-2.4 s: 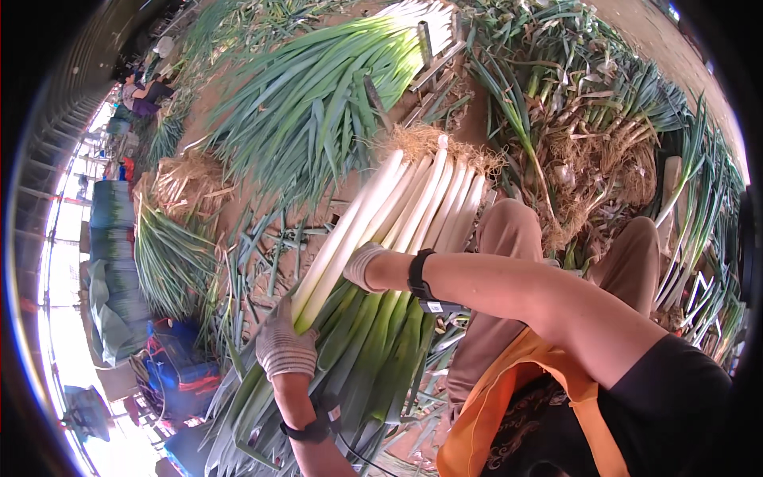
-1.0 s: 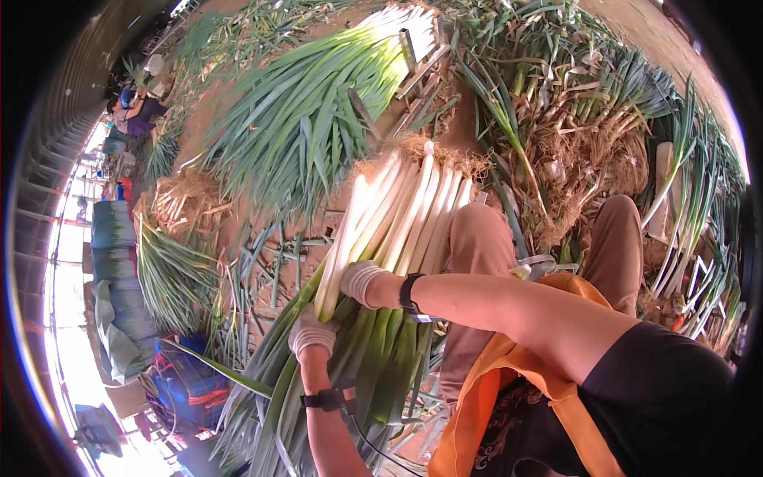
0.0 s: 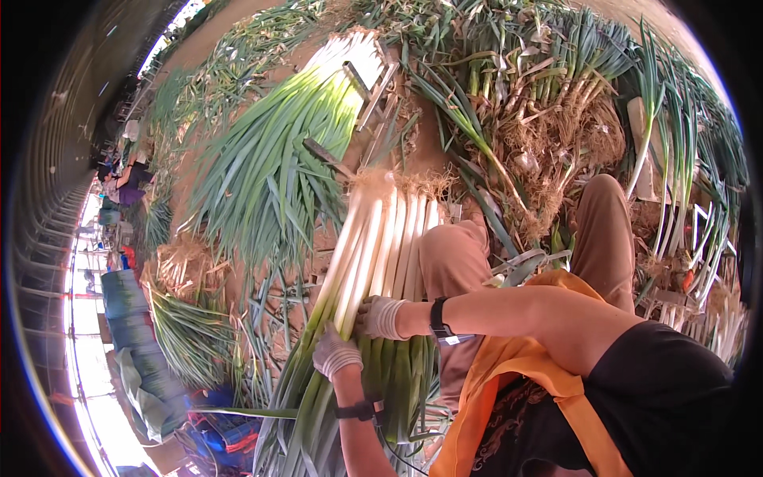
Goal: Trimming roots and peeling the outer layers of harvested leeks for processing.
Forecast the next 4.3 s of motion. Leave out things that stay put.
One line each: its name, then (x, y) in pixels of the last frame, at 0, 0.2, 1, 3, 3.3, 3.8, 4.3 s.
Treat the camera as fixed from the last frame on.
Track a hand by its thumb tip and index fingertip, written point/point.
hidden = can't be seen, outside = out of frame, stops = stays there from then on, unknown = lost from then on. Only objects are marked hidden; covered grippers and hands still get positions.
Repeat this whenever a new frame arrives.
small bunch of peeled leeks: (334, 320) (334, 316) (335, 303) (338, 310) (329, 288) stops
left hand: (350, 340)/(330, 327) (353, 337)/(333, 325) (346, 308)/(340, 303) (370, 294)/(352, 294) (365, 294)/(349, 297) (345, 287)/(330, 286) (489, 151)/(490, 149)
right hand: (371, 335)/(357, 326) (380, 331)/(366, 323) (387, 232)/(383, 228) (383, 236)/(373, 224) (444, 197)/(438, 191) (557, 283)/(558, 281) (510, 233)/(513, 229)

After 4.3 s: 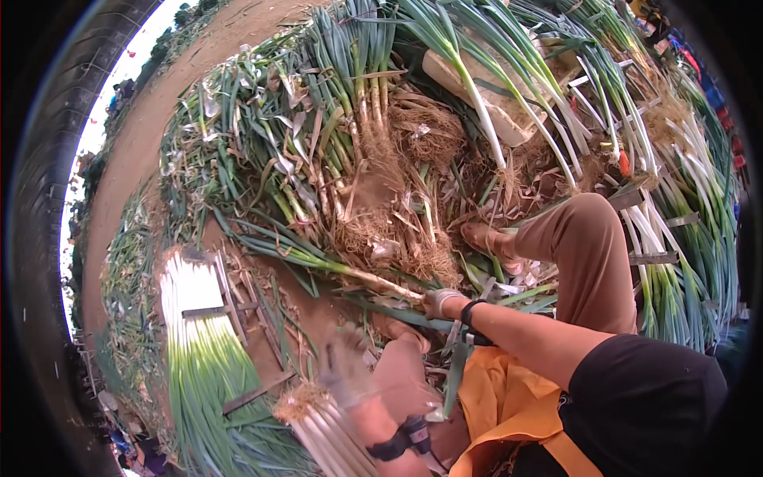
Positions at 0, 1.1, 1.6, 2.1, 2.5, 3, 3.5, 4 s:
long leek with roots: (336, 268) (350, 275) (332, 288) (369, 314) (420, 302) (414, 304) (465, 272) (424, 278)
left hand: (328, 353)/(329, 338) (364, 289)/(381, 276) (420, 292)/(422, 295) (387, 323)/(389, 307) (425, 394)/(431, 336) (395, 371)/(422, 347) (486, 318)/(485, 306) (476, 338)/(481, 334)
right hand: (426, 321)/(426, 308) (477, 375)/(478, 365) (494, 368)/(472, 354) (496, 350)/(486, 335) (515, 386)/(483, 376) (562, 356)/(554, 354) (451, 294)/(427, 299) (427, 292)/(417, 287)

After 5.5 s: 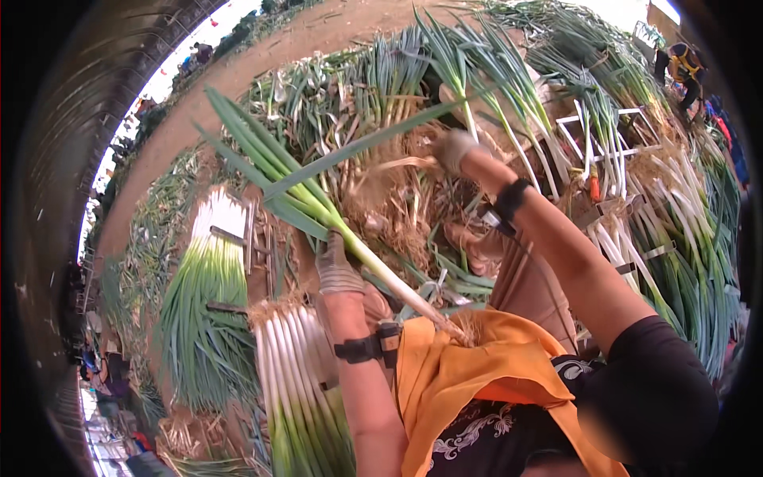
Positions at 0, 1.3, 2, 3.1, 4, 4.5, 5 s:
long leek with roots: (346, 236) (344, 245) (338, 258) (300, 268) (276, 269) (291, 271) (291, 278)
left hand: (330, 225)/(337, 222) (348, 223)/(342, 219) (342, 236)/(317, 222) (297, 246)/(294, 235) (256, 249)/(273, 233) (261, 249)/(276, 228) (258, 256)/(274, 240)
right hand: (420, 168)/(419, 164) (407, 297)/(405, 287) (376, 321)/(387, 291) (436, 290)/(438, 289) (371, 324)/(365, 307) (407, 332)/(397, 328) (435, 321)/(429, 335)

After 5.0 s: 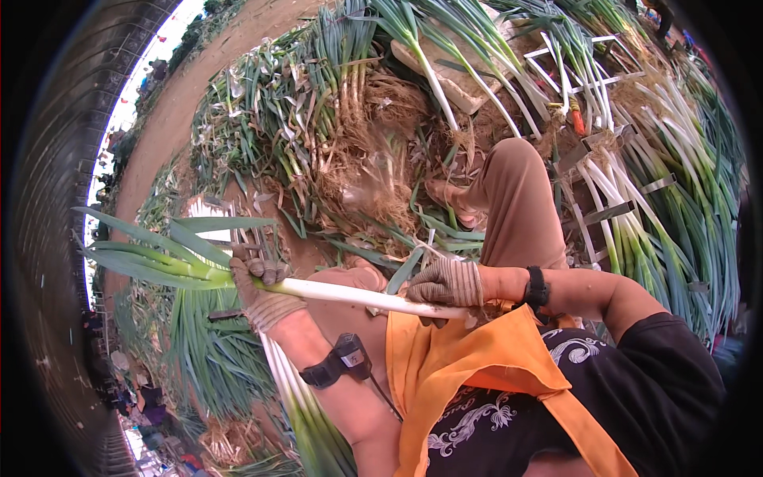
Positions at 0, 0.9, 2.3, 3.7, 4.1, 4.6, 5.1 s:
long leek with roots: (260, 281) (261, 284) (257, 290) (358, 237) (363, 247) (311, 291) (276, 295)
left hand: (228, 265)/(240, 245) (227, 274)/(239, 253) (254, 268)/(256, 274) (322, 246)/(326, 234) (331, 253)/(341, 241) (276, 282)/(285, 261) (238, 283)/(254, 282)
right hand: (414, 297)/(413, 311) (452, 310)/(431, 312) (515, 304)/(514, 298) (435, 183)/(429, 175) (398, 197)/(397, 189) (315, 274)/(320, 266) (330, 265)/(310, 250)

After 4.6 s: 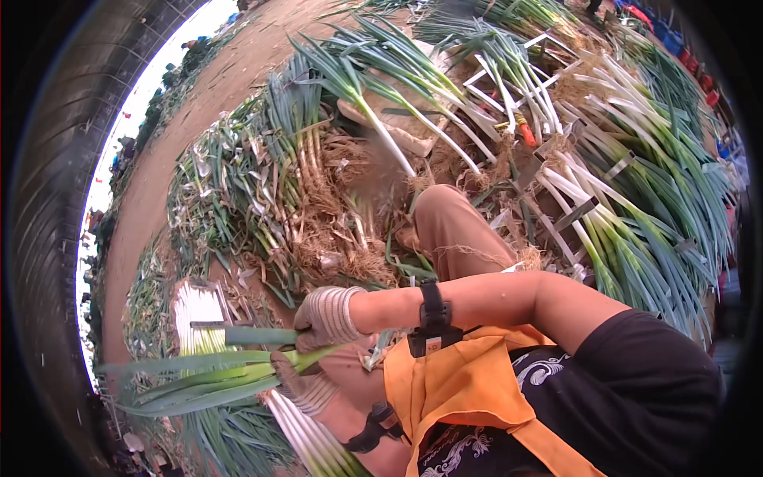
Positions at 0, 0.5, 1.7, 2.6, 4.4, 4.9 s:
long leek with roots: (304, 359) (272, 367) (231, 368) (262, 344) (257, 326) (225, 356)
left hand: (270, 356)/(275, 335) (235, 362)/(250, 358) (236, 359)/(228, 357) (264, 348)/(254, 319) (241, 327)/(239, 307) (197, 363)/(195, 326)
right hand: (304, 343)/(308, 335) (316, 334)/(295, 323) (360, 328)/(350, 328) (364, 361)/(352, 345) (374, 363)/(362, 350) (359, 320)/(363, 317)

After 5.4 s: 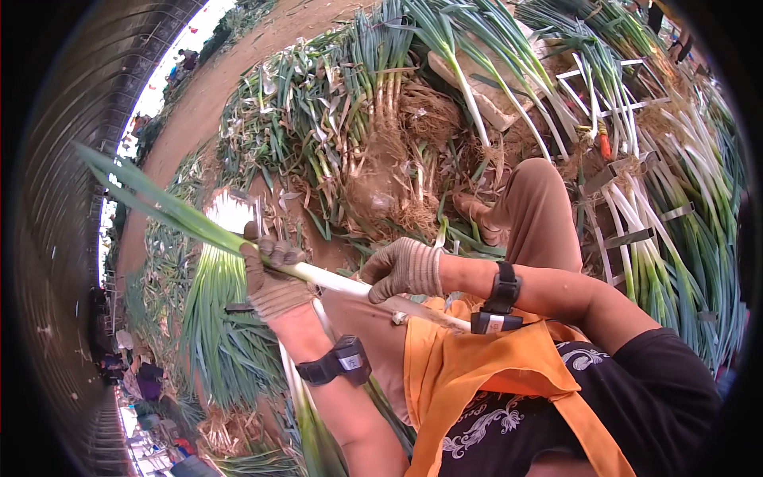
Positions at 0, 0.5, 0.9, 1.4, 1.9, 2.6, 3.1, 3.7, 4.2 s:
long leek with roots: (280, 262) (297, 251) (257, 271) (307, 250) (329, 224) (299, 255) (249, 276) (324, 266) (340, 249)
left hand: (238, 250)/(251, 222) (268, 241)/(277, 218) (230, 251)/(247, 260) (306, 235)/(306, 230) (319, 213)/(320, 205) (279, 230)/(288, 236) (233, 256)/(245, 267) (315, 253)/(318, 256) (335, 236)/(333, 235)
right hand: (378, 298)/(370, 285) (458, 281)/(455, 277) (521, 270)/(513, 263) (409, 312)/(405, 308) (442, 318)/(441, 310) (460, 336)/(457, 333) (489, 301)/(466, 269) (498, 333)/(496, 330) (511, 274)/(491, 244)

